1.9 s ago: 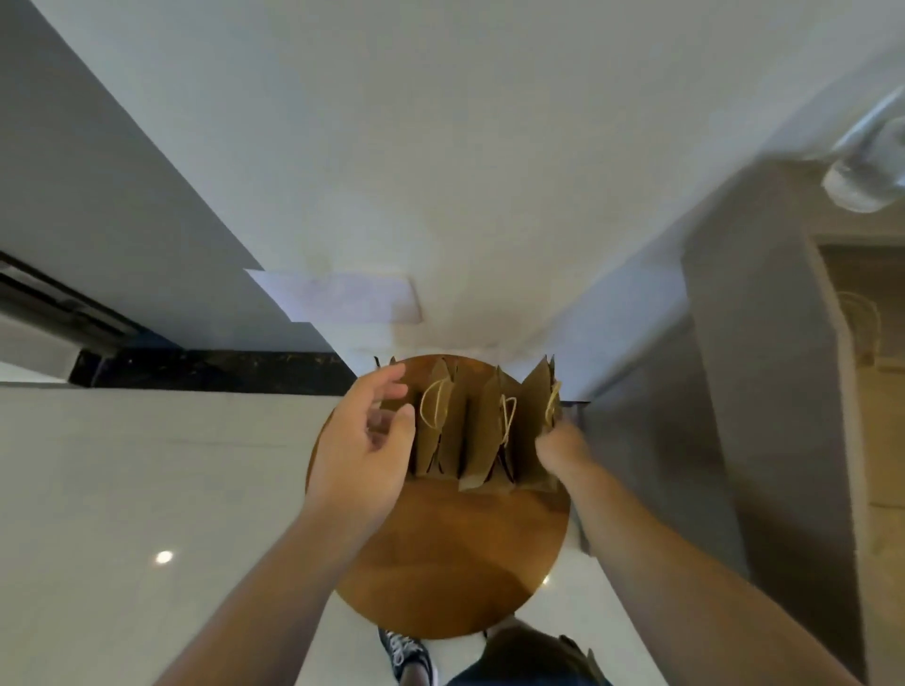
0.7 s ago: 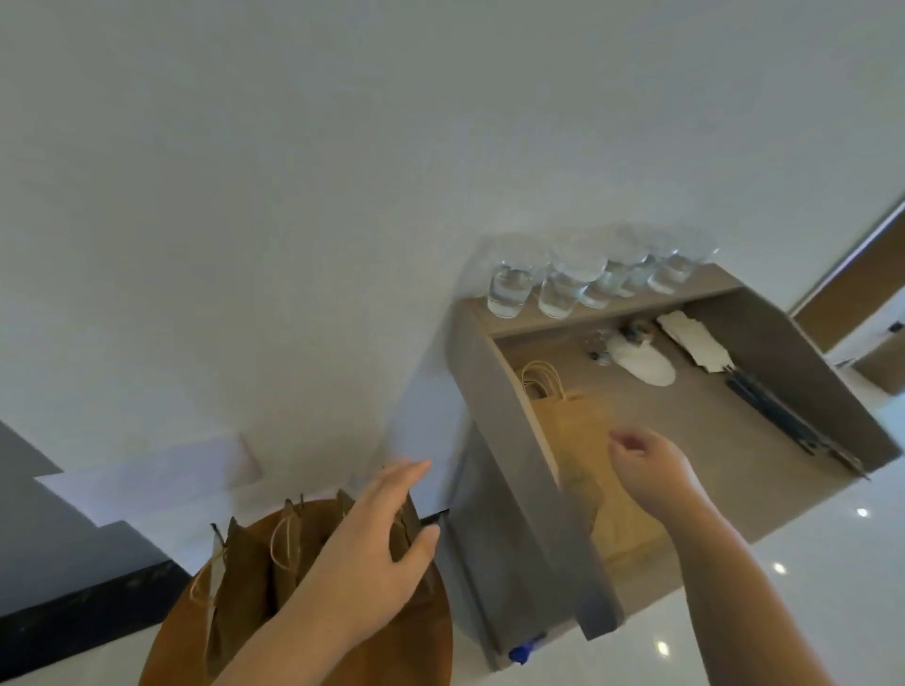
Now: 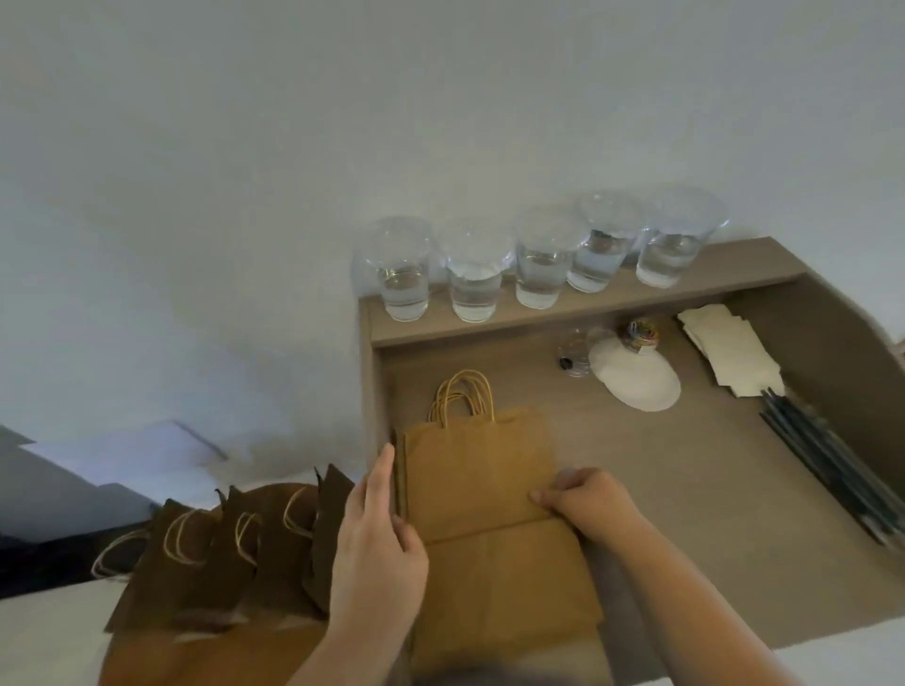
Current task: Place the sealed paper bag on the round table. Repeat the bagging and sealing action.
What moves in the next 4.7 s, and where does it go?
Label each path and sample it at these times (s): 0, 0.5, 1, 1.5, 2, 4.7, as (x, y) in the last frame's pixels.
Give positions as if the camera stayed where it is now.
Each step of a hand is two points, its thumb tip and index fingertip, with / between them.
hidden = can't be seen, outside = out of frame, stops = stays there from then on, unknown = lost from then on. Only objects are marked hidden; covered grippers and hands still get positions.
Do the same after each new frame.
brown paper bag: (488, 530) (515, 521) (700, 375) (819, 406) (802, 397) hidden
left hand: (406, 518)/(387, 438) (405, 519)/(388, 441) (606, 431)/(598, 407) outside/(797, 378) (814, 386)/(844, 344) unknown
right hand: (530, 498)/(552, 500) (560, 477)/(558, 486) (751, 411)/(767, 371) outside/(808, 348) (833, 399)/(793, 354) unknown

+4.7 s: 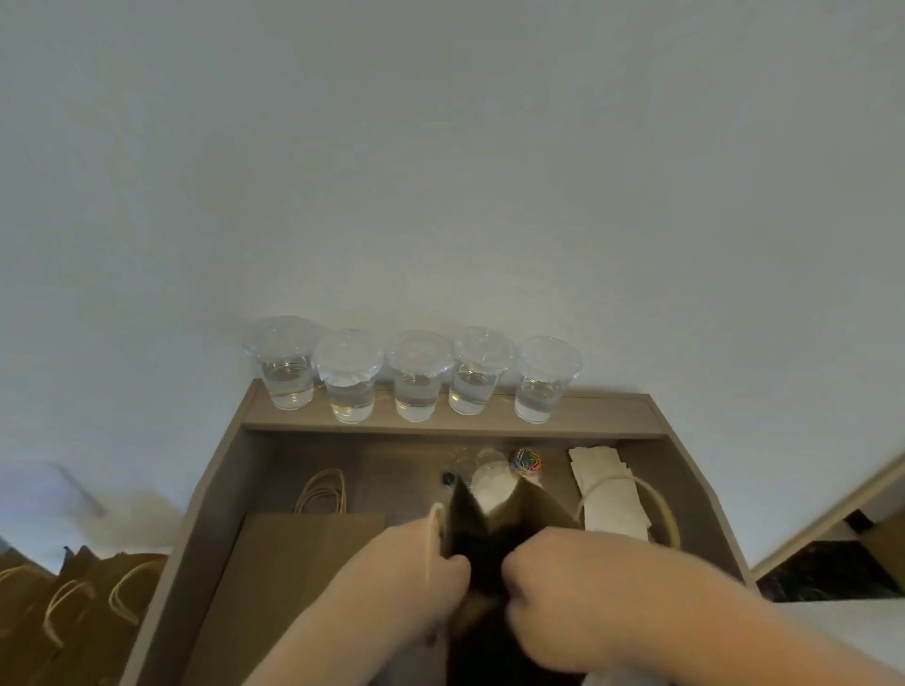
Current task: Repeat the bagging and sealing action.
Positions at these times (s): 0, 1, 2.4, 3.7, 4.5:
brown paper bag: hidden (562, 563) (521, 634) (561, 609) (545, 574)
lidded plastic cup of water: (544, 379) (544, 379) (533, 555) (506, 621) (506, 621)
wrapped black straw: hidden (521, 474) (446, 510) (500, 459) (630, 597)

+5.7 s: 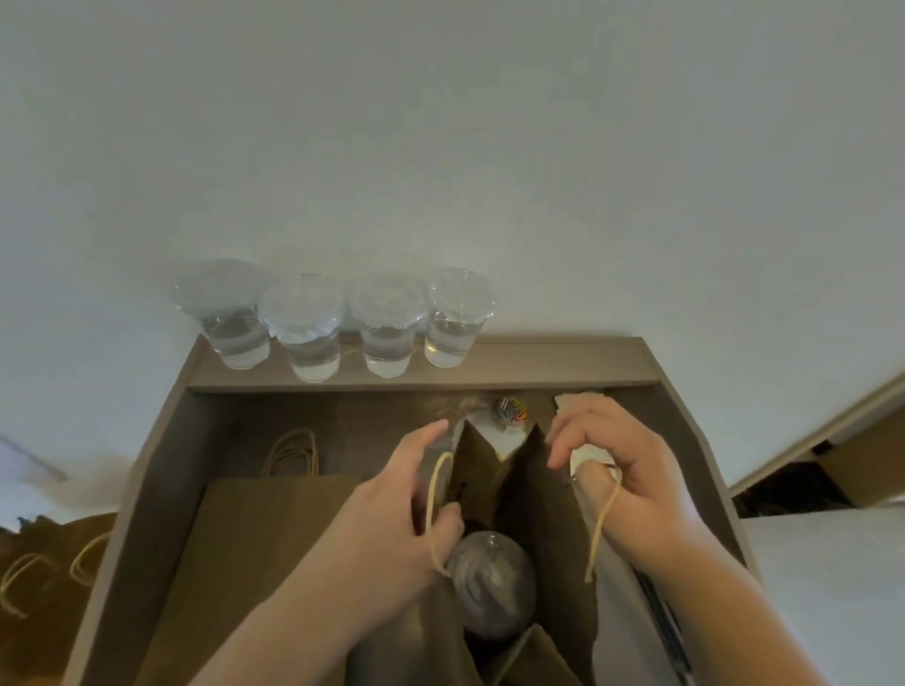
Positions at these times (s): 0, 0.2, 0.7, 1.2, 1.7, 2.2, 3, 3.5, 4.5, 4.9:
brown paper bag: (516, 566) (509, 538) (520, 541) (521, 540) (520, 545) (483, 581) (483, 581) (510, 572) (535, 586) (513, 584)
paper napkin: (587, 438) (587, 438) (587, 438) (587, 438) (599, 440) (423, 568) (501, 545) stops
left hand: (465, 510)/(455, 422) (453, 508)/(449, 427) (457, 506)/(454, 433) (461, 507)/(458, 432) (460, 503)/(457, 436) (430, 500)/(427, 441) (435, 506)/(437, 426) (438, 505)/(463, 484) (472, 564)/(458, 486) (466, 571)/(439, 550)
right hand: (576, 458)/(548, 467) (618, 494)/(578, 455) (573, 477)/(593, 453) (578, 480)/(571, 439) (621, 425)/(606, 433) (523, 510)/(491, 524) unknown

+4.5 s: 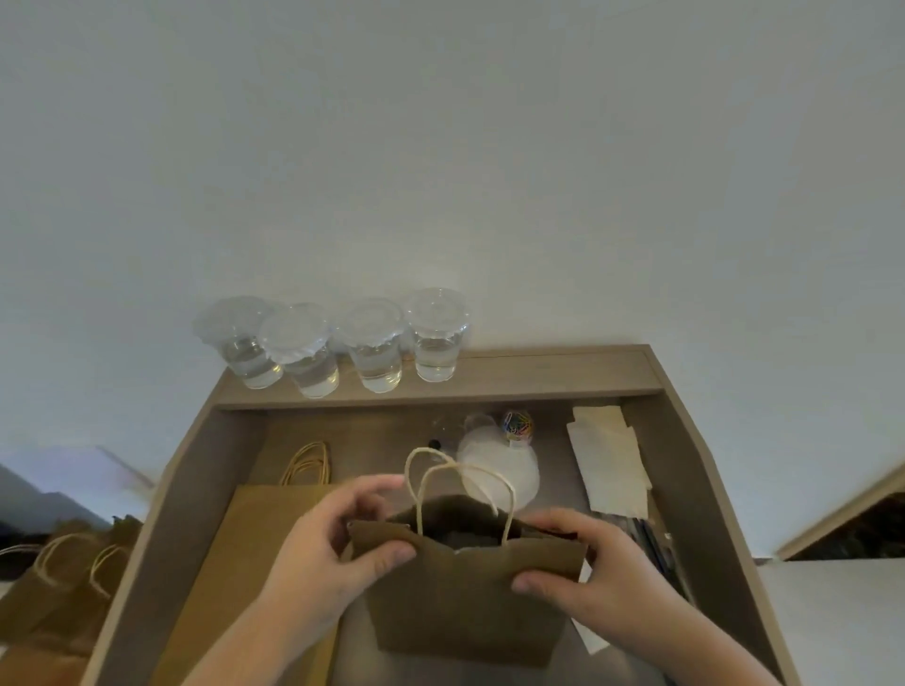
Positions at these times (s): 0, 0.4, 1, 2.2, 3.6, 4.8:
brown paper bag: (464, 587) (435, 581) (426, 586) (415, 639) (421, 670) (405, 653)
small paper clip: hidden hidden hidden (431, 510) (427, 543) (406, 575)
left hand: (409, 562)/(401, 488) (387, 565)/(376, 546) (369, 660)/(370, 620) (355, 522)/(373, 501) (396, 663)/(405, 552) (406, 588)/(415, 571)
right hand: (509, 584)/(508, 512) (500, 565)/(478, 539) (520, 426)/(518, 433) (429, 523)/(429, 516) (427, 542)/(436, 549) (405, 570)/(408, 561)

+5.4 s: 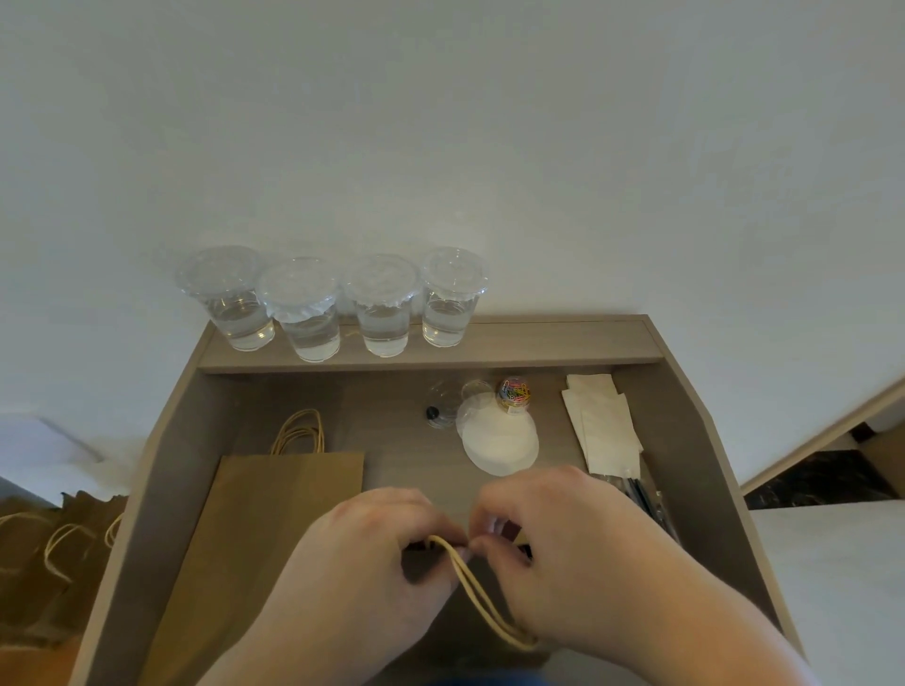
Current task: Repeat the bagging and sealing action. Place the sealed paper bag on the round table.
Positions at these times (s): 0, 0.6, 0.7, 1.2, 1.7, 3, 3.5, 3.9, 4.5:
brown paper bag: (464, 615) (458, 619) (467, 619) (483, 630) outside outside outside (36, 681) (33, 659)
small paper clip: (468, 546) (455, 555) (458, 558) (504, 571) outside hidden hidden hidden hidden
left hand: (474, 555)/(476, 541) (446, 571)/(457, 557) (442, 572)/(460, 558) (464, 576)/(479, 568) outside outside outside outside outside
right hand: (473, 537)/(467, 528) (453, 545)/(445, 548) (454, 543)/(449, 543) (586, 601)/(541, 550) outside outside outside outside outside

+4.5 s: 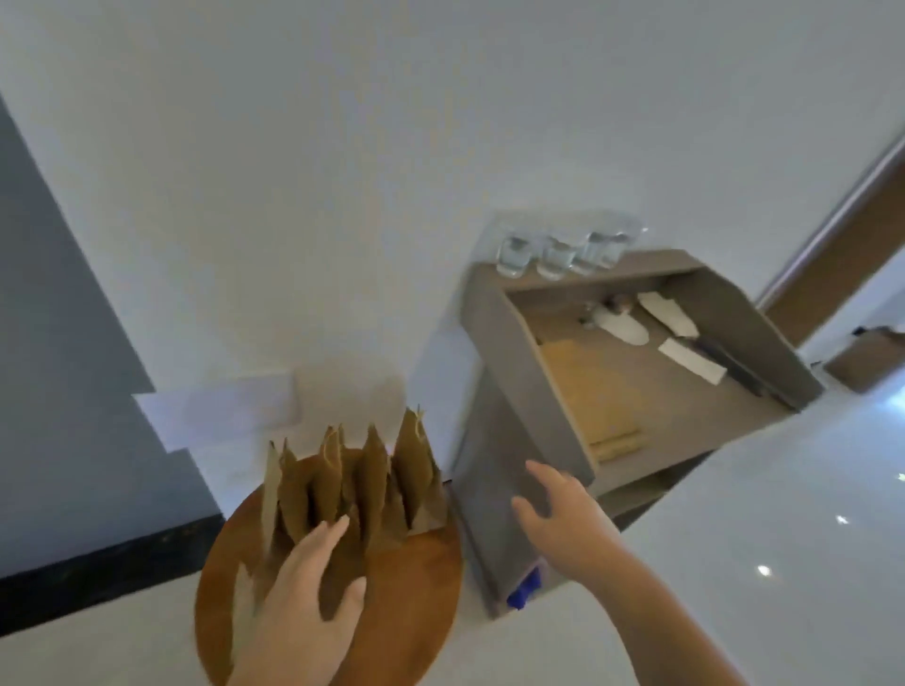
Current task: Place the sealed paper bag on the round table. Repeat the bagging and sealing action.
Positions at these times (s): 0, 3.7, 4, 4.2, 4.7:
brown paper bag: (591, 396) (704, 309) (708, 316) (722, 322) (704, 321)
left hand: (374, 569)/(358, 507) (691, 317)/(702, 311) (668, 301)/(660, 294) (718, 301)/(706, 300) (707, 297)/(697, 301)
right hand: (520, 493)/(535, 455) (729, 296)/(708, 275) (749, 310)/(727, 296) (739, 307)/(726, 296) (719, 306)/(693, 298)

